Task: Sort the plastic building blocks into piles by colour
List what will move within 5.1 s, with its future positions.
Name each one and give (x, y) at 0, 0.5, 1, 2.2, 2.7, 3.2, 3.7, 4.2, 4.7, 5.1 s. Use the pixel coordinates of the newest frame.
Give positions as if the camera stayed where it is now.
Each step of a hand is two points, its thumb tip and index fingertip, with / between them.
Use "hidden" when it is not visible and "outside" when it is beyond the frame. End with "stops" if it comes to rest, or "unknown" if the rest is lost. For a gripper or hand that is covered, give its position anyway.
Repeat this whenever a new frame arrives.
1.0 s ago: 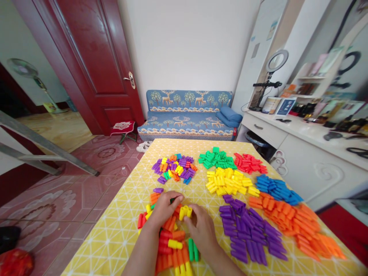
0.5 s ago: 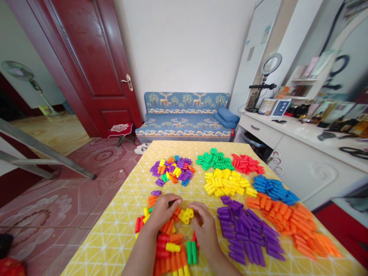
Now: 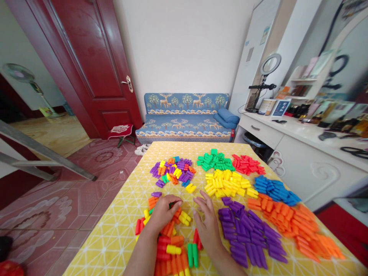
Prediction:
yellow block: (191, 188) (194, 187) (224, 173) hidden hidden hidden hidden hidden hidden hidden
yellow block: (185, 219) (185, 219) (185, 219) (185, 217) (188, 213) (189, 211) (211, 191) (234, 181) hidden hidden
orange block: hidden hidden hidden hidden (178, 204) (180, 203) (180, 203) (179, 202) (179, 202) (182, 212)
left hand: (181, 202)/(184, 203) (181, 202)/(184, 203) (181, 202)/(184, 203) (181, 201)/(185, 203) (184, 205)/(183, 205) (184, 209)/(184, 198) (182, 209)/(183, 199) (182, 207)/(183, 197) (183, 205)/(183, 196) (182, 202)/(184, 197)
right hand: (196, 209)/(193, 199) (193, 197)/(190, 190) (223, 172)/(225, 170) (187, 221)/(184, 208) (188, 212)/(186, 212) (191, 209)/(189, 209) (212, 192)/(211, 189) (235, 177)/(233, 177) (183, 214)/(185, 199) (186, 211)/(186, 207)

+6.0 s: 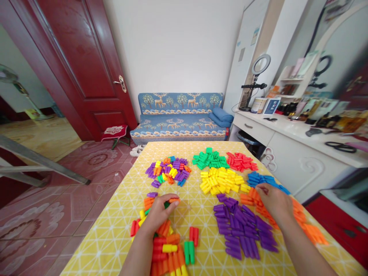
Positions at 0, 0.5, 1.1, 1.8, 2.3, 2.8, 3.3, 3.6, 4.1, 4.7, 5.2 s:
orange block: (174, 200) (173, 200) (173, 201) (180, 205) (188, 205) (255, 190) hidden hidden hidden hidden hidden
bunch of mixed-colour blocks: (166, 242) (166, 242) (166, 242) (166, 242) (166, 242) (166, 242) (166, 242) (166, 242) (157, 241) (167, 222) (170, 220)
left hand: (178, 201)/(180, 197) (178, 201)/(180, 197) (178, 201)/(180, 197) (177, 201)/(179, 204) (176, 198)/(173, 210) (177, 199)/(174, 209) (177, 200)/(174, 208) (147, 187)/(158, 190) (98, 203)/(103, 196) (160, 192)/(160, 184) (150, 163)/(148, 161)
right hand: (258, 188)/(256, 188) (268, 188)/(268, 189) (281, 193)/(279, 193) (180, 211)/(176, 196) (188, 206)/(186, 205) (256, 185)/(255, 184) (248, 184)/(245, 185) (192, 237)/(187, 223) outside/(127, 274) (179, 216)/(184, 199) (191, 206)/(189, 201)

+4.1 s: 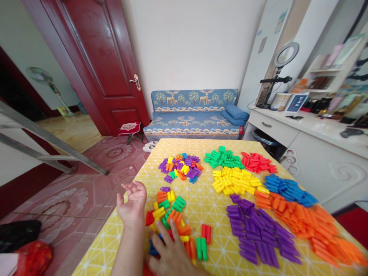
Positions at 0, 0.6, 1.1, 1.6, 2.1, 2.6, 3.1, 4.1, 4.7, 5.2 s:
green block: (179, 204) (179, 204) (179, 204) (179, 204) (179, 204) (200, 196) (195, 196) (193, 204) (195, 200) (235, 160)
orange block: hidden hidden hidden hidden hidden (198, 208) (194, 209) (185, 221) stops
bunch of mixed-colour blocks: (170, 232) (179, 216) (183, 215) (183, 214) (183, 219) (183, 222) (181, 225) (177, 235) stops
bunch of mostly purple and yellow blocks: (181, 167) (181, 167) (181, 167) (184, 170) (187, 172) stops
left hand: (118, 191)/(122, 186) (173, 187)/(173, 179) (164, 159)/(161, 156) (180, 166)/(176, 164) (183, 186)/(182, 179) (168, 188)/(170, 182) (162, 184)/(168, 182) (167, 185)/(170, 184) stops
right hand: (150, 274)/(144, 258) (191, 212)/(196, 196) (204, 203)/(201, 198) (204, 202)/(200, 199) (204, 202)/(200, 199) (205, 201)/(202, 192) (201, 199)/(198, 191) (196, 209)/(194, 201) (199, 202)/(197, 196) (234, 163)/(235, 161)

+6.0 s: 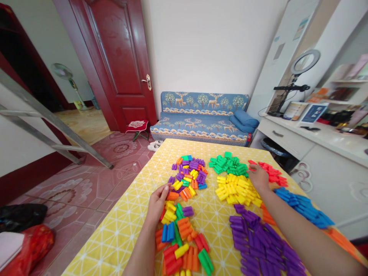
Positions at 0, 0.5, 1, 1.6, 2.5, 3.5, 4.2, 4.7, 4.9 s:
purple block: (187, 211) (187, 211) (193, 209) (249, 231) hidden hidden hidden hidden hidden
orange block: (184, 225) (184, 225) (184, 225) (184, 225) (183, 231) (289, 206) (280, 220) hidden hidden
orange block: hidden hidden hidden hidden hidden (204, 228) (204, 228) (204, 228) (203, 220)
right hand: (248, 169)/(247, 166) (200, 214)/(188, 202) (196, 212)/(192, 204) (247, 231)/(244, 229) (189, 244)/(174, 227) (282, 206)/(278, 198) (280, 223)/(273, 217) (235, 230)/(227, 227) (202, 256)/(192, 236)

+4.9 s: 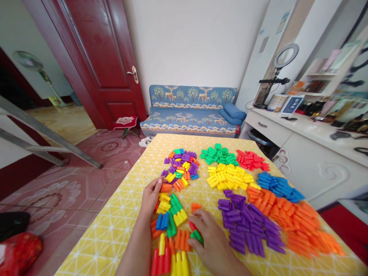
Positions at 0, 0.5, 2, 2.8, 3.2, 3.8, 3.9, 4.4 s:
red block: (193, 225) (195, 213) (194, 192) (240, 169) (254, 162) hidden hidden hidden
green block: (197, 238) (201, 221) (182, 197) (180, 195) (180, 195) (180, 195) (180, 195) hidden
orange block: (196, 207) (196, 196) hidden (202, 193) stops
left hand: (162, 179)/(165, 178) (163, 179)/(165, 178) (181, 199)/(186, 188) (165, 184)/(166, 180) (165, 183)/(166, 180) (165, 184)/(167, 181) (165, 184)/(167, 181) (169, 184)/(172, 181)
right hand: (196, 238)/(186, 222) (195, 219)/(193, 201) (193, 194)/(195, 190) unknown

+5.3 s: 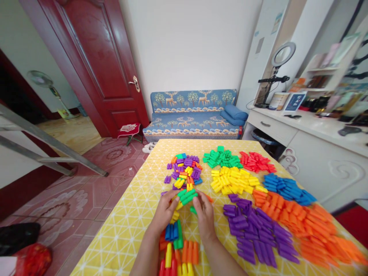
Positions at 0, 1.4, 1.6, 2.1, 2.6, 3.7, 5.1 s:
green block: (184, 198) (187, 200) (185, 198) (184, 198) (196, 184) (214, 157) hidden
green block: (192, 194) (198, 204) (197, 204) (195, 211) (195, 211) (195, 211) (183, 220)
right hand: (195, 198)/(193, 192) (193, 199)/(193, 198) (191, 200)/(190, 199) (187, 202)/(188, 197) (202, 185)/(205, 179) (214, 158)/(212, 156) (185, 227)/(184, 217)

